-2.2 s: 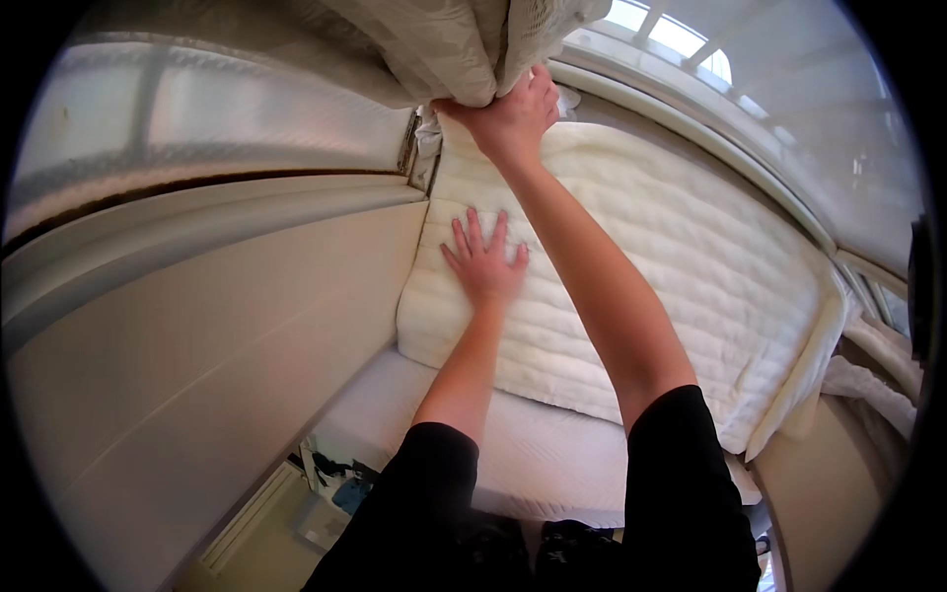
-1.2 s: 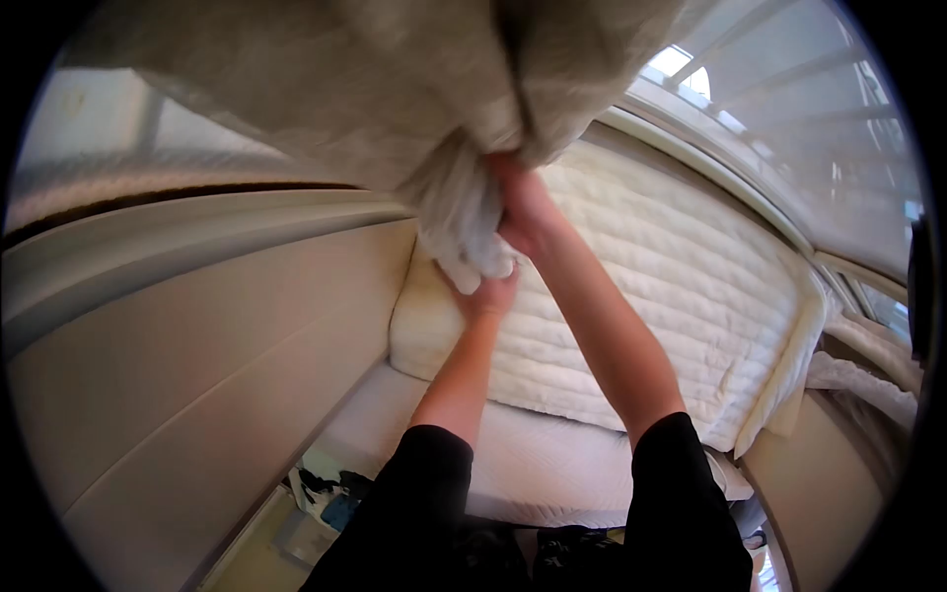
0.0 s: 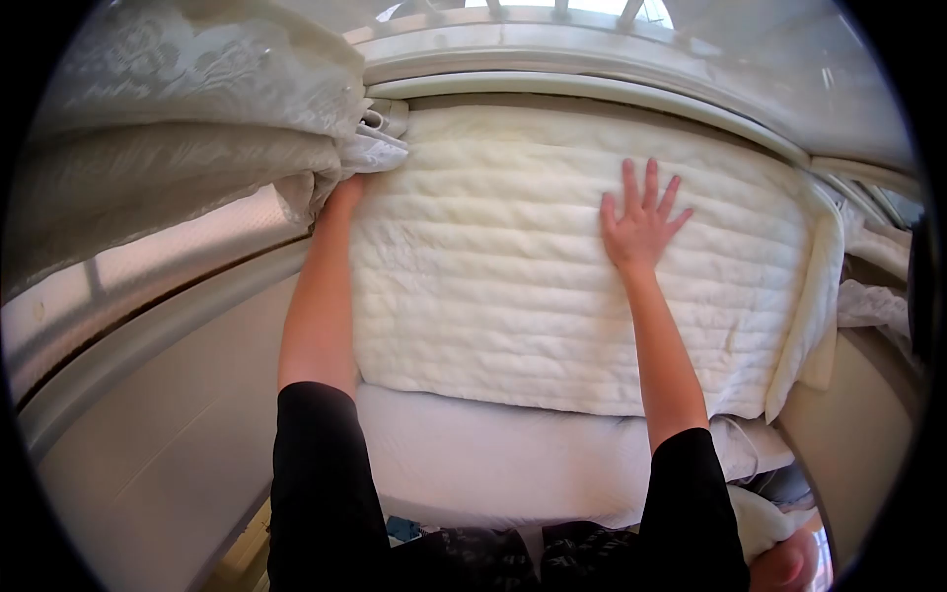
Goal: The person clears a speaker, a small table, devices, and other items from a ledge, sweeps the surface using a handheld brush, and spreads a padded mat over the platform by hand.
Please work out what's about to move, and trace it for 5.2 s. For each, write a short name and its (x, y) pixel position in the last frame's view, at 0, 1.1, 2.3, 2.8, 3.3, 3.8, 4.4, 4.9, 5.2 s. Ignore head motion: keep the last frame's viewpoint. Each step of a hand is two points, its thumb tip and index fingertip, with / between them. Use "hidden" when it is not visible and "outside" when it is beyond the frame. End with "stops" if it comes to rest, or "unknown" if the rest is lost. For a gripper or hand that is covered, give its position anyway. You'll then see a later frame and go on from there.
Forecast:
cream quilted padded mat: (570, 252) (575, 242) (588, 273) (563, 264) (563, 258) (569, 256) (651, 270) (680, 269) (680, 269)
left hand: (358, 149)/(346, 132) (381, 165)/(370, 152) (435, 377)/(446, 349) (411, 337)/(381, 308) (410, 318)/(378, 291) (395, 292)/(367, 265) (644, 283)/(654, 242) (668, 260)/(676, 218) (667, 260)/(677, 218)
right hand: (609, 197)/(626, 161) (647, 157)/(662, 127) (617, 403)/(626, 369) (624, 403)/(630, 372) (666, 354)/(682, 324) (701, 319)/(726, 294) (703, 325)/(731, 297) (761, 320)/(787, 309) (865, 287)/(876, 318)

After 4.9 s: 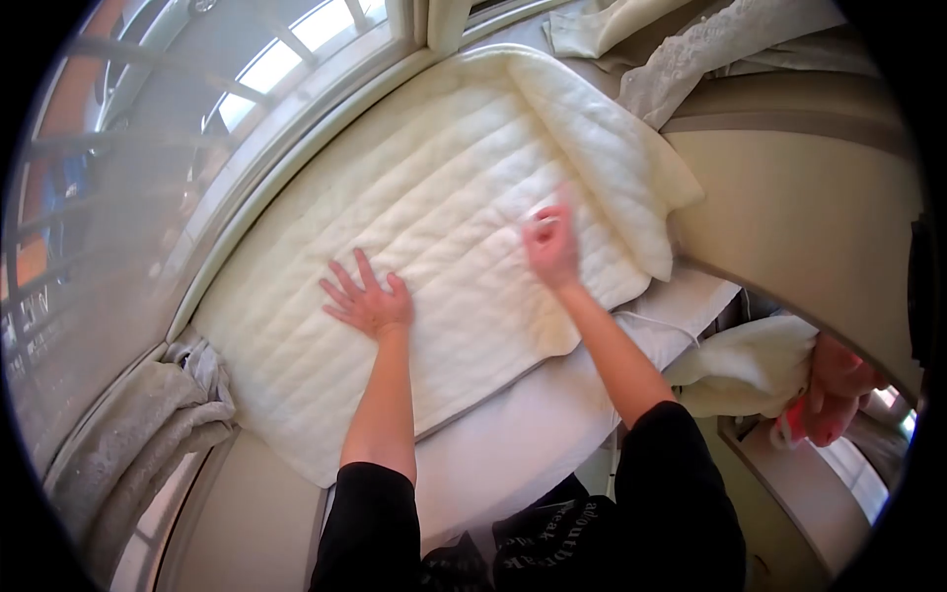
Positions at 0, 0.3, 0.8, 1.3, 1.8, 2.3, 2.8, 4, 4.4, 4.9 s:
beige curtain with lace layer: (703, 41) (723, 22) (701, 2) (700, 1) (722, 22) (761, 37) (758, 126) outside stops
right hand: (524, 232)/(553, 190) (635, 69)/(695, 77) outside/(708, 24) (711, 4)/outside (757, 60)/(732, 34) (715, 70)/(702, 57) (826, 223)/(802, 189) (634, 165)/(641, 130) (618, 147)/(621, 131) (677, 16)/outside

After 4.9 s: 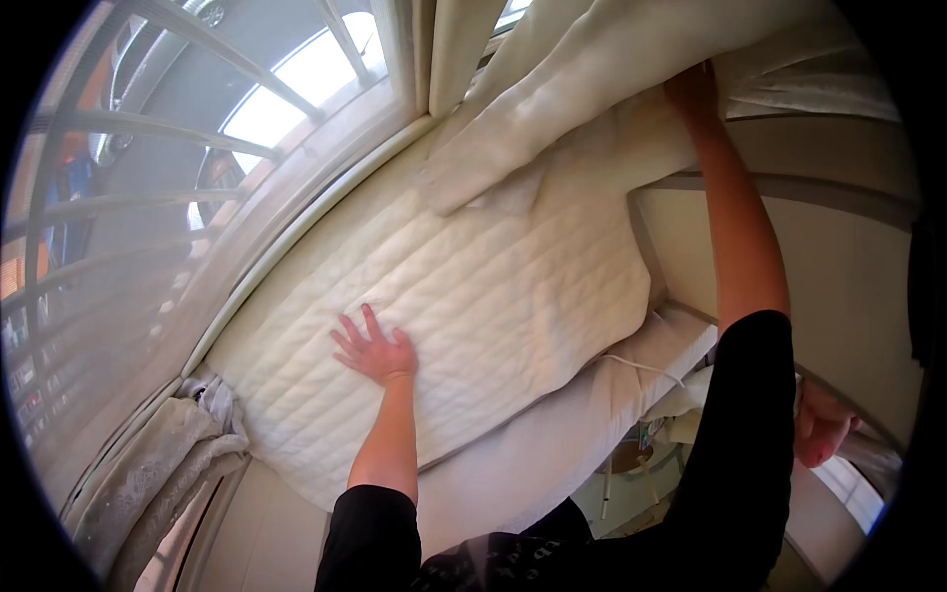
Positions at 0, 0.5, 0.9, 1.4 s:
right hand: (672, 71)/(664, 42) (592, 154)/(614, 134) (602, 268)/(615, 238) (644, 298)/(650, 285)

